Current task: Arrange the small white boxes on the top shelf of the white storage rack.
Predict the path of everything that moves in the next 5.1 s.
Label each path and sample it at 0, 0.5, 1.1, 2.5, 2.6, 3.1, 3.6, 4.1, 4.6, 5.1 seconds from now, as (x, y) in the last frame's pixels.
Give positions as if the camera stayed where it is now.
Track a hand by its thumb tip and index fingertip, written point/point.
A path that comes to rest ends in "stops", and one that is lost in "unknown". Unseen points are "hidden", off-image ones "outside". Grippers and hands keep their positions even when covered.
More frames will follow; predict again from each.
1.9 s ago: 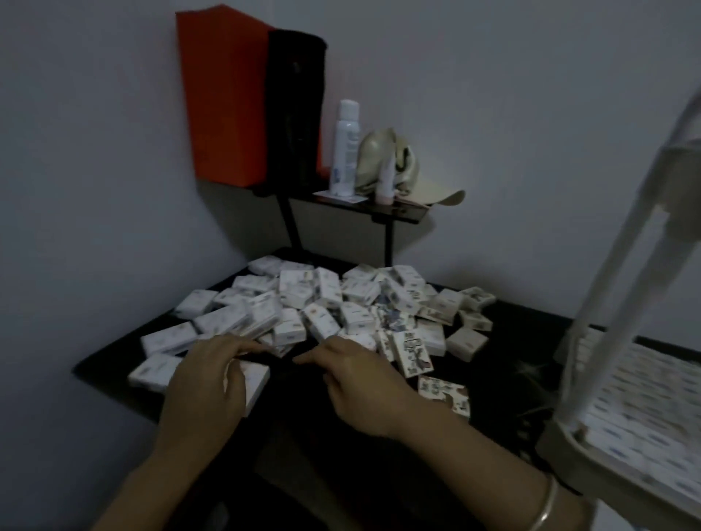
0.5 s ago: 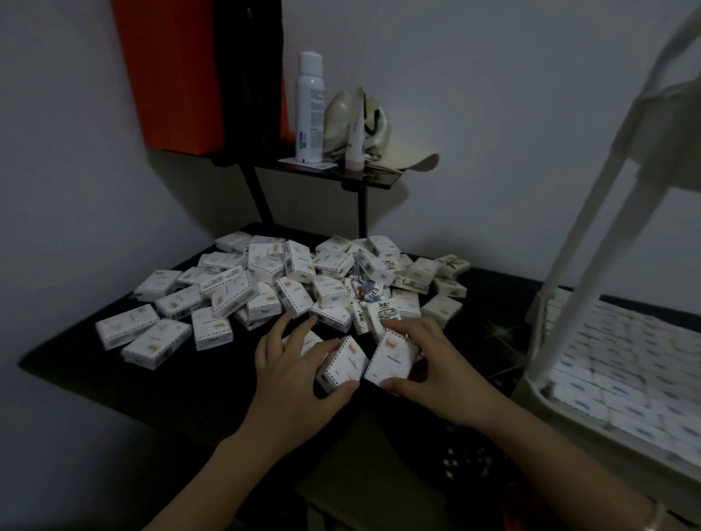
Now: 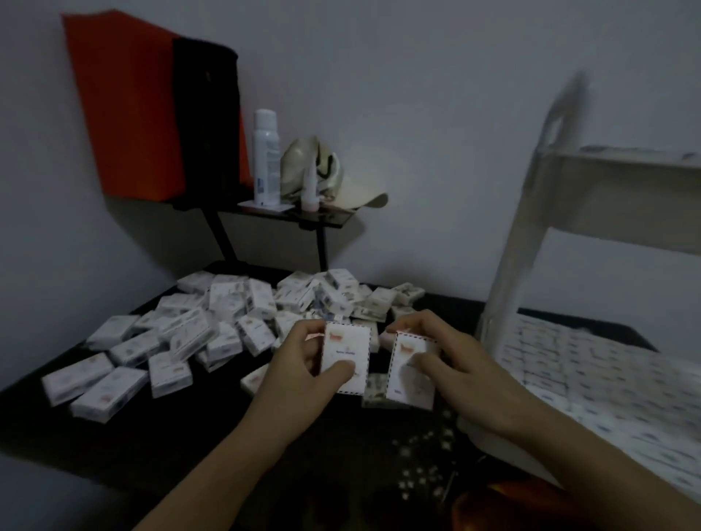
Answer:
small white box with striped edges: (413, 370) outside outside hidden hidden hidden hidden hidden hidden outside
small white box with striped edges: (345, 357) (660, 96) outside hidden hidden hidden hidden hidden hidden hidden
small white box with striped edges: (256, 381) (256, 381) (256, 381) (256, 381) (256, 381) (242, 384) (247, 385) (378, 339) outside outside
small white box with striped edges: (109, 394) (109, 394) (109, 394) (109, 394) (109, 394) (107, 381) (114, 394) (299, 342) (642, 162) outside
left hand: (349, 360)/(340, 326) (647, 81)/outside outside (279, 315)/(298, 325) (247, 372)/(267, 378) (98, 385)/(106, 367) (141, 404)/(111, 383) (290, 357)/(311, 303) (550, 179)/(584, 142) outside
right hand: (412, 347)/(385, 327) outside outside (352, 349)/(330, 348) (312, 364)/(295, 361) (258, 393)/(256, 355) (258, 407)/(264, 354) (383, 315)/(362, 290) outside outside

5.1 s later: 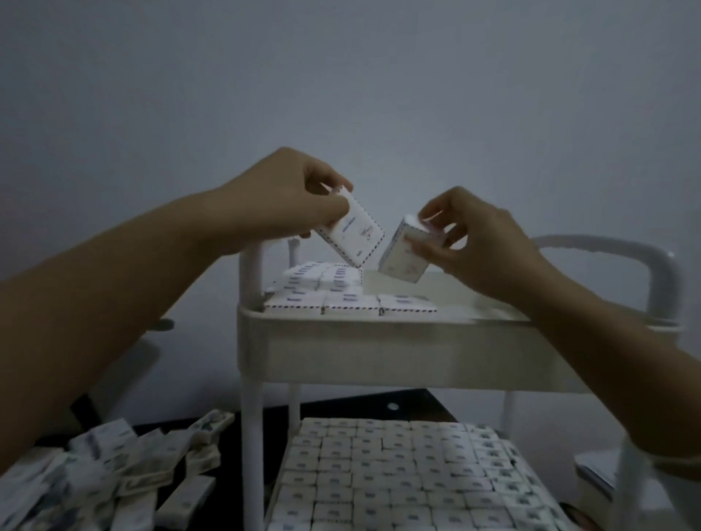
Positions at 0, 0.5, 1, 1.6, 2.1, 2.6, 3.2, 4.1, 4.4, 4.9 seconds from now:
small white box with striped edges: (410, 249) (402, 297) hidden hidden hidden hidden hidden hidden hidden hidden
small white box with striped edges: (350, 228) (381, 252) (384, 273) hidden hidden hidden hidden hidden hidden hidden
small white box with striped edges: outside outside outside outside outside outside (18, 530) (131, 386) (305, 225) (389, 264)
small white box with striped edges: (83, 481) (83, 481) (83, 481) (83, 481) (83, 481) (91, 486) (103, 494) (219, 451) (409, 304) (440, 220)
left hand: (340, 203)/(357, 185) (383, 233)/(399, 218) (390, 268)/(393, 256) (278, 235)/(312, 247) outside outside/(16, 460) outside/(21, 494) (83, 388)/(143, 337) (292, 203)/(308, 145) (396, 249)/(396, 232)
right hand: (410, 239)/(422, 218) (394, 283)/(379, 290) (411, 260)/(396, 275) (307, 294)/(285, 287) (88, 496)/(84, 468) (87, 508)/(73, 492) (95, 530)/(118, 426) (186, 530)/(230, 410) (388, 352)/(399, 302) (432, 209)/(454, 192)

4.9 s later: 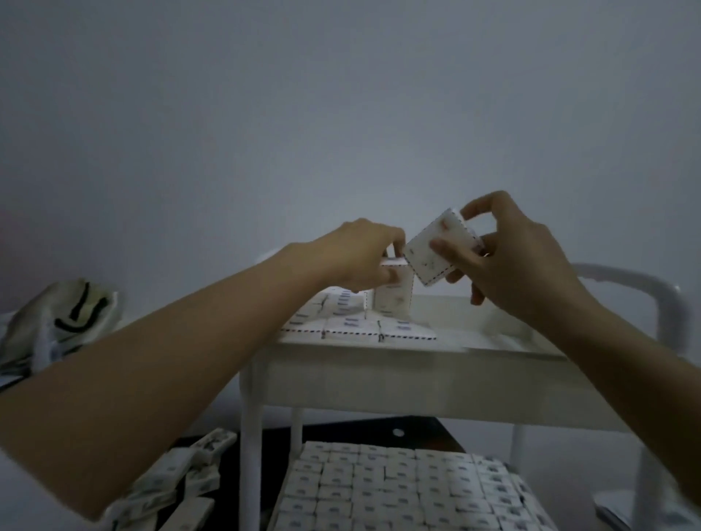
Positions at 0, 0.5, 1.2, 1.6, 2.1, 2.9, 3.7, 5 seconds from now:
small white box with striped edges: (393, 288) (390, 314) hidden hidden hidden hidden hidden hidden
small white box with striped edges: (442, 246) (413, 281) hidden hidden hidden hidden hidden hidden
small white box with striped edges: hidden hidden hidden hidden hidden (69, 476) (98, 460) (28, 500)
small white box with striped edges: hidden hidden hidden hidden hidden (131, 508) outside outside
left hand: (400, 273)/(400, 256) (391, 299)/(396, 306) (318, 258)/(347, 269) (59, 422)/(79, 421) (54, 432)/(45, 435) (110, 505)/(117, 490) (114, 471)/(113, 455) (64, 490)/(66, 432)
right hand: (433, 236)/(456, 220) (400, 258)/(406, 259) (379, 262)/(378, 271) (65, 451)/(57, 424) (161, 415)/(175, 413) (157, 506)/(169, 502) outside/(127, 487) outside/(101, 470)

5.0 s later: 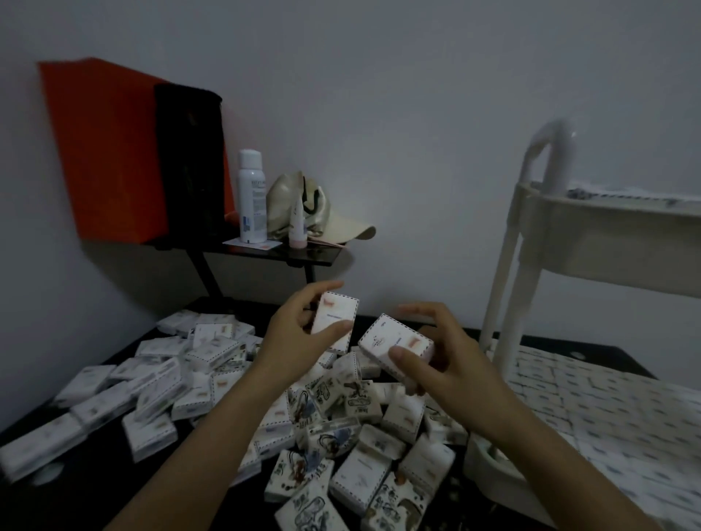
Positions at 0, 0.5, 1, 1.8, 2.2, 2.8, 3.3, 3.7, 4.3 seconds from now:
small white box with striped edges: (334, 321) (510, 174) outside (650, 119) (671, 130) (672, 186) (677, 185) hidden hidden
small white box with striped edges: (395, 346) outside outside (668, 190) outside outside (670, 177) (652, 197) hidden
left hand: (350, 321)/(344, 281) (495, 156)/(562, 102) outside (671, 103)/(666, 74) (673, 124)/(679, 102) (675, 184)/(672, 176) (636, 151)/(663, 185) (652, 108)/(700, 128) (405, 320)/(426, 332)
right hand: (390, 349)/(395, 309) (691, 203)/(644, 113) outside (664, 166)/(637, 211) outside/(674, 161) outside (657, 175)/(657, 172) (666, 177)/(650, 180) (492, 366)/(475, 363)

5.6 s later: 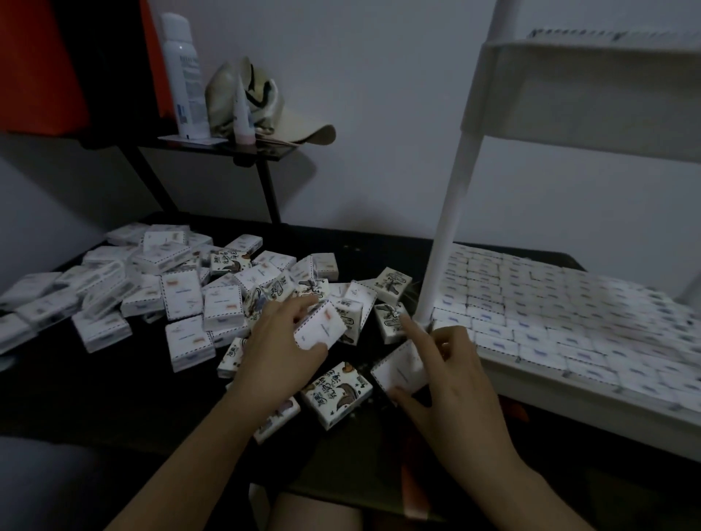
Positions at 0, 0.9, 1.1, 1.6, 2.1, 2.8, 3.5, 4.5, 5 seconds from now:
small white box with striped edges: (320, 326) outside outside outside outside (638, 37) hidden hidden hidden
small white box with striped edges: (401, 370) outside outside (634, 46) (616, 58) hidden hidden hidden hidden
small white box with striped edges: (189, 343) (189, 343) (189, 343) (189, 343) (189, 343) (189, 343) (189, 343) (190, 340) (187, 328)
small white box with striped edges: hidden hidden hidden hidden hidden hidden hidden (359, 296) (332, 272)
left hand: (321, 342)/(320, 291) outside outside outside outside (605, 64)/(625, 58) (412, 16)/(419, 7) (208, 341)/(189, 306) (208, 339)/(191, 298)
right hand: (389, 404)/(398, 329) outside outside (639, 38)/(636, 26) (631, 59)/(621, 66) (654, 64)/(661, 35) (396, 60)/(397, 52) (349, 300)/(354, 275) (321, 268)/(319, 237)

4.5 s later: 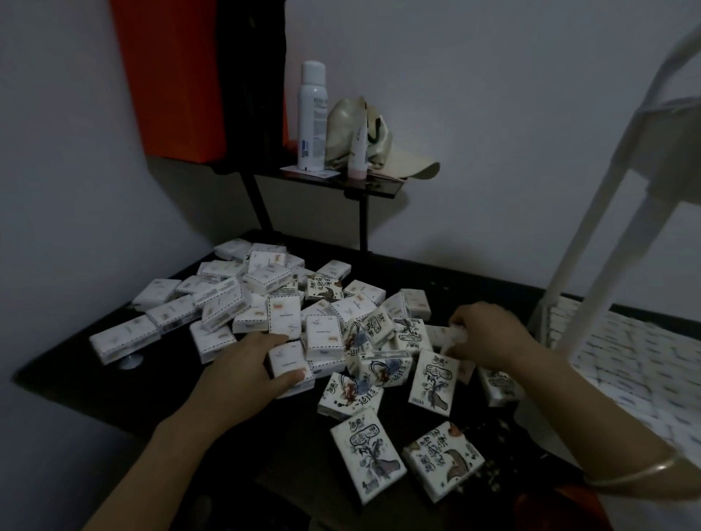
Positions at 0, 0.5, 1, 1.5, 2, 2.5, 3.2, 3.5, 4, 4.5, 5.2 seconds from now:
small white box with striped edges: (290, 367) (294, 358) (533, 206) hidden outside outside outside outside outside outside outside
small white box with striped edges: (457, 344) (443, 320) (616, 251) outside outside outside outside outside outside outside outside
left hand: (306, 371)/(289, 330) (310, 370)/(299, 327) (498, 201)/(515, 169) outside outside outside outside outside outside outside outside
right hand: (447, 348)/(451, 320) (432, 315)/(431, 281) (621, 234)/(595, 188) outside outside outside outside outside outside outside outside

